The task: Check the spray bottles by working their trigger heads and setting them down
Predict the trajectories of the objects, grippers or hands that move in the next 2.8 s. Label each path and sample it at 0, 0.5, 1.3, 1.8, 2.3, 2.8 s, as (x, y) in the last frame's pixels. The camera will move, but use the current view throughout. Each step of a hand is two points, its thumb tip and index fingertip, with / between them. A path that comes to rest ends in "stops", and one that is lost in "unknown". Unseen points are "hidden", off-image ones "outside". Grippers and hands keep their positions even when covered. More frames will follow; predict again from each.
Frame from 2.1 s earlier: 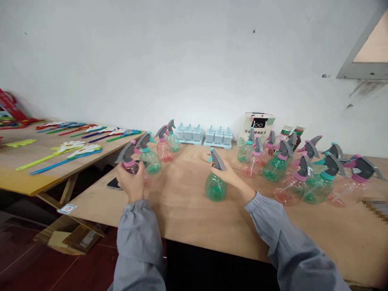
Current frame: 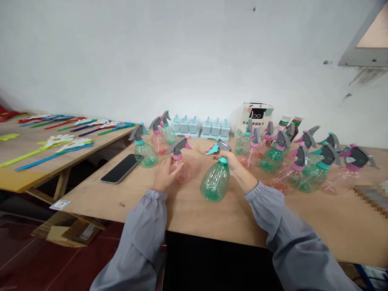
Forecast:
green spray bottle: (216, 176) (226, 170) (257, 170) stops
pink spray bottle: (181, 166) (181, 166) (181, 166) (192, 168) (203, 174) (206, 176)
left hand: (182, 163)/(178, 156) (182, 163)/(179, 157) (184, 164)/(176, 159) (194, 171)/(189, 159) (181, 168)/(178, 162) (156, 150)/(144, 146)
right hand: (217, 155)/(214, 152) (223, 150)/(220, 147) (260, 157)/(288, 145) (236, 177)/(250, 164) (197, 160)/(194, 152) (196, 165)/(189, 150)

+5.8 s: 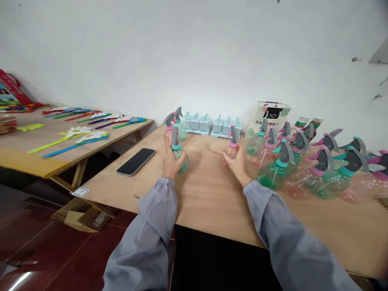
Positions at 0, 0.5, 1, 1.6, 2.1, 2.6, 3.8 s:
pink spray bottle: (232, 152) (237, 138) (243, 135) stops
green spray bottle: hidden hidden (184, 156) (211, 165) (217, 171) (220, 170) (220, 178)
pink spray bottle: (170, 134) (170, 134) (170, 134) (170, 134) (170, 134) hidden (187, 156)
right hand: (223, 153)/(235, 142) (228, 144)/(246, 136) (225, 140)/(241, 133) (206, 152)/(214, 131) (209, 156)/(205, 146) (216, 151)/(210, 147) (219, 153)/(217, 149)

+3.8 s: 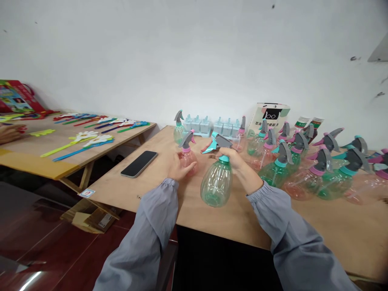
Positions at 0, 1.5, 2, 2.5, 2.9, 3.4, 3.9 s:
green spray bottle: (218, 178) (236, 157) (239, 153) (241, 148) stops
pink spray bottle: (187, 158) (188, 158) (190, 159) (192, 159) (208, 170) (218, 169) (218, 169)
right hand: (216, 154)/(214, 150) (234, 139)/(233, 135) (239, 142)/(249, 135) (230, 150)/(241, 139) (201, 158)/(208, 145) (209, 149)/(207, 149) (209, 154)/(206, 151)

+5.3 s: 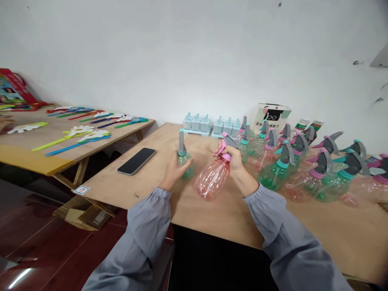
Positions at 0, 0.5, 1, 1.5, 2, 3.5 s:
pink spray bottle: (213, 175) (214, 176) (223, 172) (244, 170) stops
green spray bottle: (184, 162) (184, 162) (185, 162) (185, 163) (187, 165) (192, 174)
left hand: (191, 158)/(185, 154) (191, 158)/(185, 153) (191, 158)/(185, 151) (189, 157)/(183, 147) (195, 153)/(194, 137) (188, 153)/(191, 149)
right hand: (221, 151)/(219, 148) (216, 153)/(215, 152) (226, 151)/(224, 152) (240, 158)/(248, 149) (237, 164)/(245, 161) (238, 164)/(244, 162)

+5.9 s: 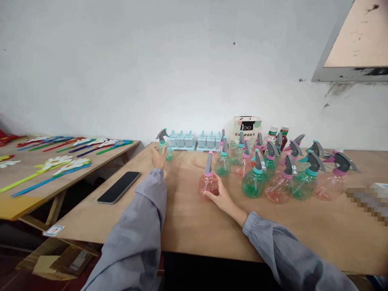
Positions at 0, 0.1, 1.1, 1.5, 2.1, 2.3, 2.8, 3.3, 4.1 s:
green spray bottle: (223, 161) (223, 161) (221, 168) (223, 179) stops
pink spray bottle: (209, 182) (207, 181) (188, 188) (192, 189) (192, 188) (191, 189) (193, 188) (170, 180) (150, 172)
left hand: (168, 146)/(165, 146) (177, 151)/(178, 154) (188, 162)/(192, 165) (184, 171)/(185, 168) (182, 171)/(182, 165) (182, 172)/(183, 167) (185, 172)/(187, 167) (172, 163)/(175, 158) (155, 169)/(147, 162)
right hand: (204, 192)/(211, 173) (202, 191)/(209, 174) (215, 167)/(224, 158) (218, 180)/(224, 170) stops

